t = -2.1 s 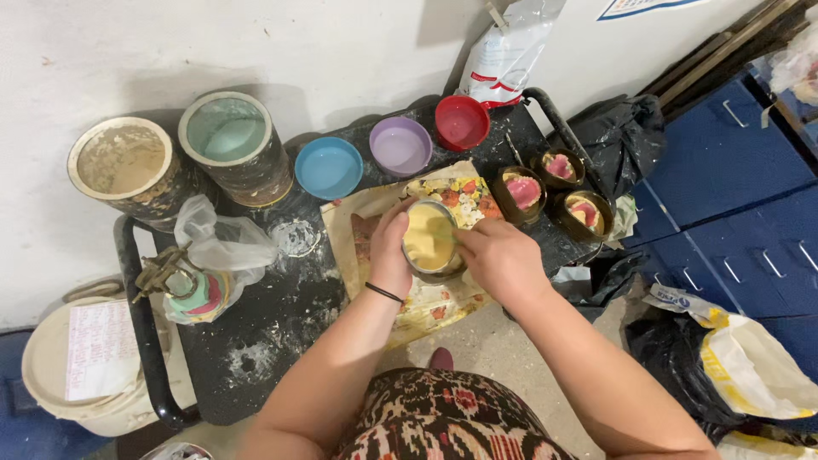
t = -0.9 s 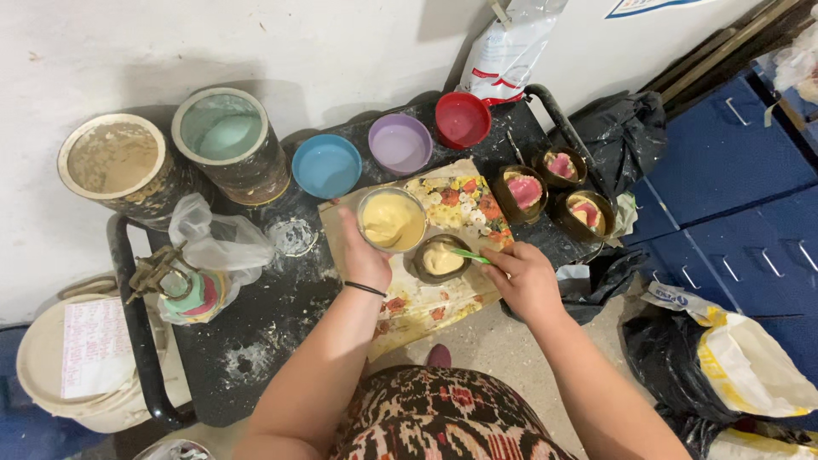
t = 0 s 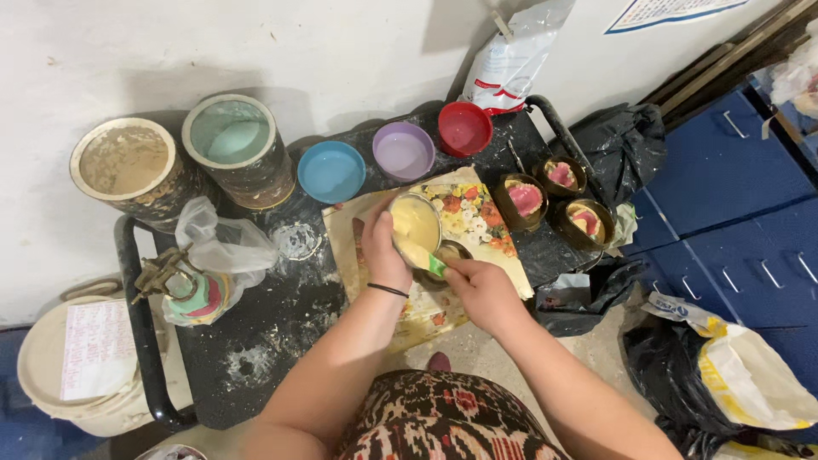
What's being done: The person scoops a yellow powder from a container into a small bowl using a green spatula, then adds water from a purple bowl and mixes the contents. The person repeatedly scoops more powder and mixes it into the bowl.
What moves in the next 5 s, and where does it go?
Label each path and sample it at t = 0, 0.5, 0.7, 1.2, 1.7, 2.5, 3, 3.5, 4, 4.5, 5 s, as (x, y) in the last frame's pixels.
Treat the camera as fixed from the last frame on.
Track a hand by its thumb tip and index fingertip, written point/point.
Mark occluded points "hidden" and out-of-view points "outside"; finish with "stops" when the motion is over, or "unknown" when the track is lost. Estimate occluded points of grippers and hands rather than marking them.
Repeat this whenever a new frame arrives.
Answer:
metal bowl of yellow paste: (414, 225) (386, 225) (386, 224) (407, 231) (420, 227) (408, 244) (363, 262) (297, 278) stops
green spatula: (428, 261) (471, 263) (467, 261) (480, 257) (438, 260) (445, 250) (384, 265) (343, 266) (334, 241) (285, 275) (295, 274)
left hand: (389, 211)/(394, 196) (348, 219)/(365, 210) (346, 219)/(364, 209) (374, 208)/(362, 209) (393, 211)/(396, 198) (380, 221)/(363, 217) (332, 246)/(351, 236) (262, 279)/(275, 268) (282, 317)/(281, 292) (284, 338)/(283, 315) (429, 273)/(412, 269)
right hand: (447, 272)/(445, 262) (486, 274)/(480, 261) (495, 273)/(484, 262) (493, 269)/(488, 256) (455, 269)/(452, 264) (467, 270)/(460, 252) (415, 278)/(410, 265) (350, 280)/(344, 284) (348, 264)/(343, 268) (321, 280)/(310, 263) (470, 256)/(469, 251)

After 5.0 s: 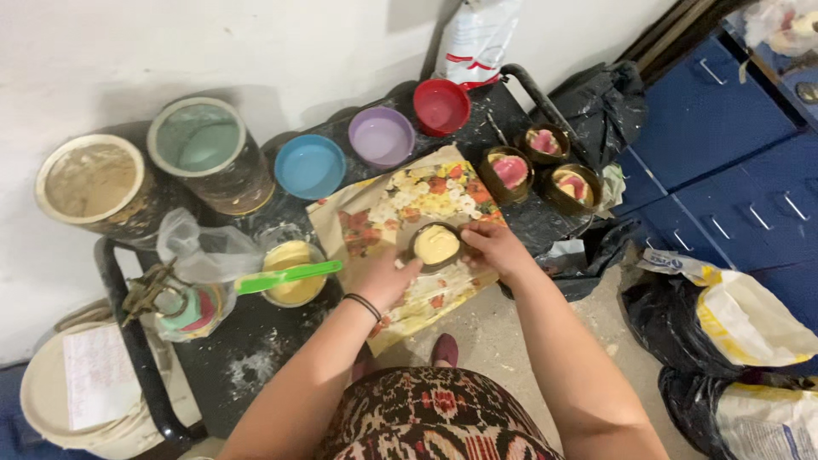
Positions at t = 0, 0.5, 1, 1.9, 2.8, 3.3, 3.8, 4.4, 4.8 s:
left hand: (422, 256)/(405, 255) (410, 240)/(399, 241) (416, 239)/(410, 240) (414, 235)/(404, 236) (414, 237)/(405, 239) (415, 241)/(406, 244) (394, 246)/(378, 236) (321, 317)/(298, 226) (319, 297)/(304, 228)
right hand: (462, 234)/(460, 230) (457, 241)/(458, 240) (463, 238)/(463, 238) (467, 237)/(467, 235) (465, 237)/(461, 237) (466, 241)/(464, 238) (444, 226)/(461, 245) (326, 282)/(317, 288) (373, 292)/(368, 289)

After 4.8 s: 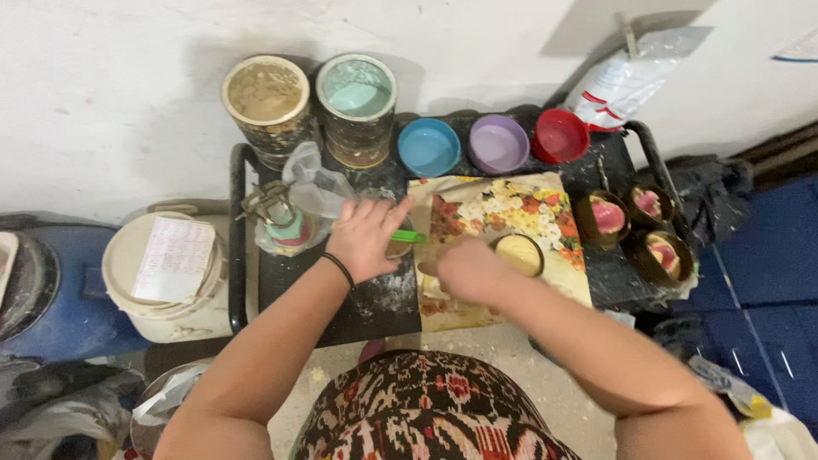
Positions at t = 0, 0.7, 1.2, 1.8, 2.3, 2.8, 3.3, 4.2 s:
left hand: (394, 265)/(408, 198) (398, 270)/(409, 200) (401, 271)/(404, 196) (404, 262)/(406, 198) (436, 275)/(430, 201) (483, 285)/(478, 220) (395, 286)/(397, 197) (401, 260)/(407, 198)
right hand: (444, 278)/(440, 274) (546, 312)/(541, 301) (415, 269)/(393, 248) (415, 286)/(397, 246) (542, 284)/(538, 261) (547, 281)/(536, 287) (442, 289)/(419, 253) (434, 298)/(424, 261)

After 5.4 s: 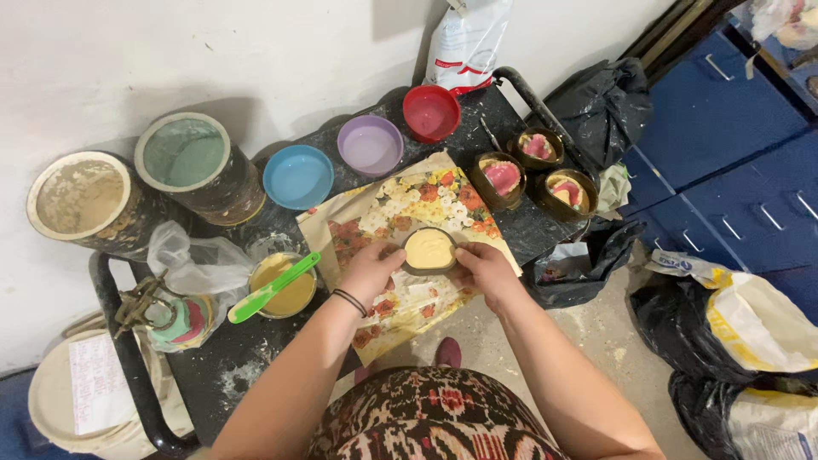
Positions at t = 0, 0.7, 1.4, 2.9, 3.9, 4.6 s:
dark brass mold with yellow paste: (428, 250) (432, 254) (428, 254) (412, 264) stops
left hand: (402, 252)/(396, 252) (406, 254)/(400, 253) (403, 253)/(396, 252) (309, 275)/(272, 233) (317, 304)/(290, 241) (315, 304)/(292, 241)
right hand: (455, 249)/(457, 245) (458, 252)/(458, 251) (456, 252)/(456, 251) (378, 231)/(400, 239) (343, 305)/(312, 287) (454, 305)/(439, 291)

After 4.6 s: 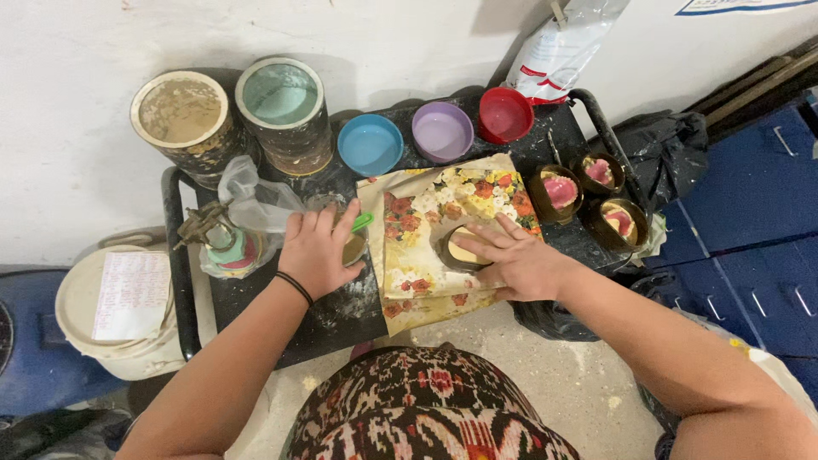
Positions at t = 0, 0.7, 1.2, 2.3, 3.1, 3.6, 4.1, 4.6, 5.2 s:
left hand: (358, 267)/(357, 201) (361, 267)/(349, 199) (360, 262)/(349, 199) (445, 242)/(438, 237) stops
right hand: (493, 299)/(480, 283) (372, 271)/(353, 249) (386, 285)/(352, 251) (499, 250)/(497, 252) stops

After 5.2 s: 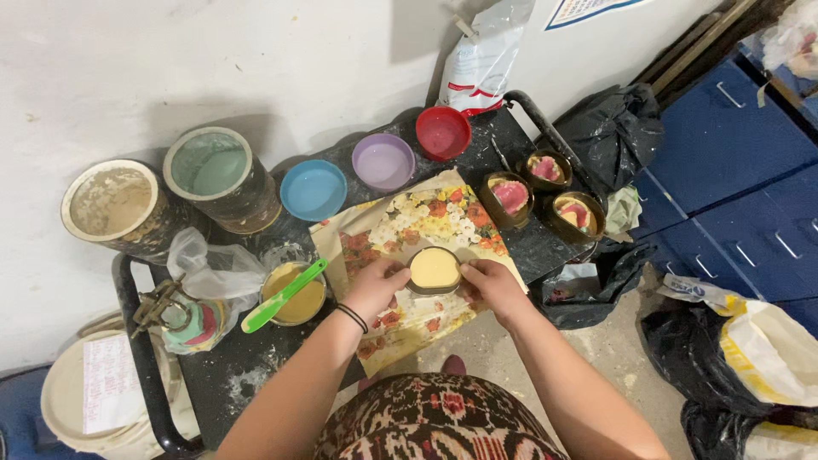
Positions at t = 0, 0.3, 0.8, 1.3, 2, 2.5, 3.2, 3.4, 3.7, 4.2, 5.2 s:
dark brass mold with yellow paste: (433, 270) (433, 270) (419, 280) (419, 280) (419, 280) (419, 280) (419, 280) (419, 280) (419, 280) (419, 280) (434, 268)
left hand: (408, 269)/(403, 268) (406, 270)/(389, 264) (310, 284)/(275, 251) (326, 310)/(298, 244) (327, 308)/(299, 243) (329, 306)/(299, 243) (325, 304)/(295, 241) (328, 303)/(294, 242) (325, 304)/(296, 243) (328, 300)/(296, 243) (412, 275)/(401, 266)
right hand: (463, 266)/(463, 267) (464, 262)/(463, 268) (388, 246)/(409, 253) (351, 303)/(321, 295) (393, 287)/(379, 286) (468, 316)/(454, 304) (344, 318)/(318, 297) (346, 328)/(327, 304) (355, 330)/(308, 298) (362, 308)/(346, 285) (464, 265)/(464, 261)

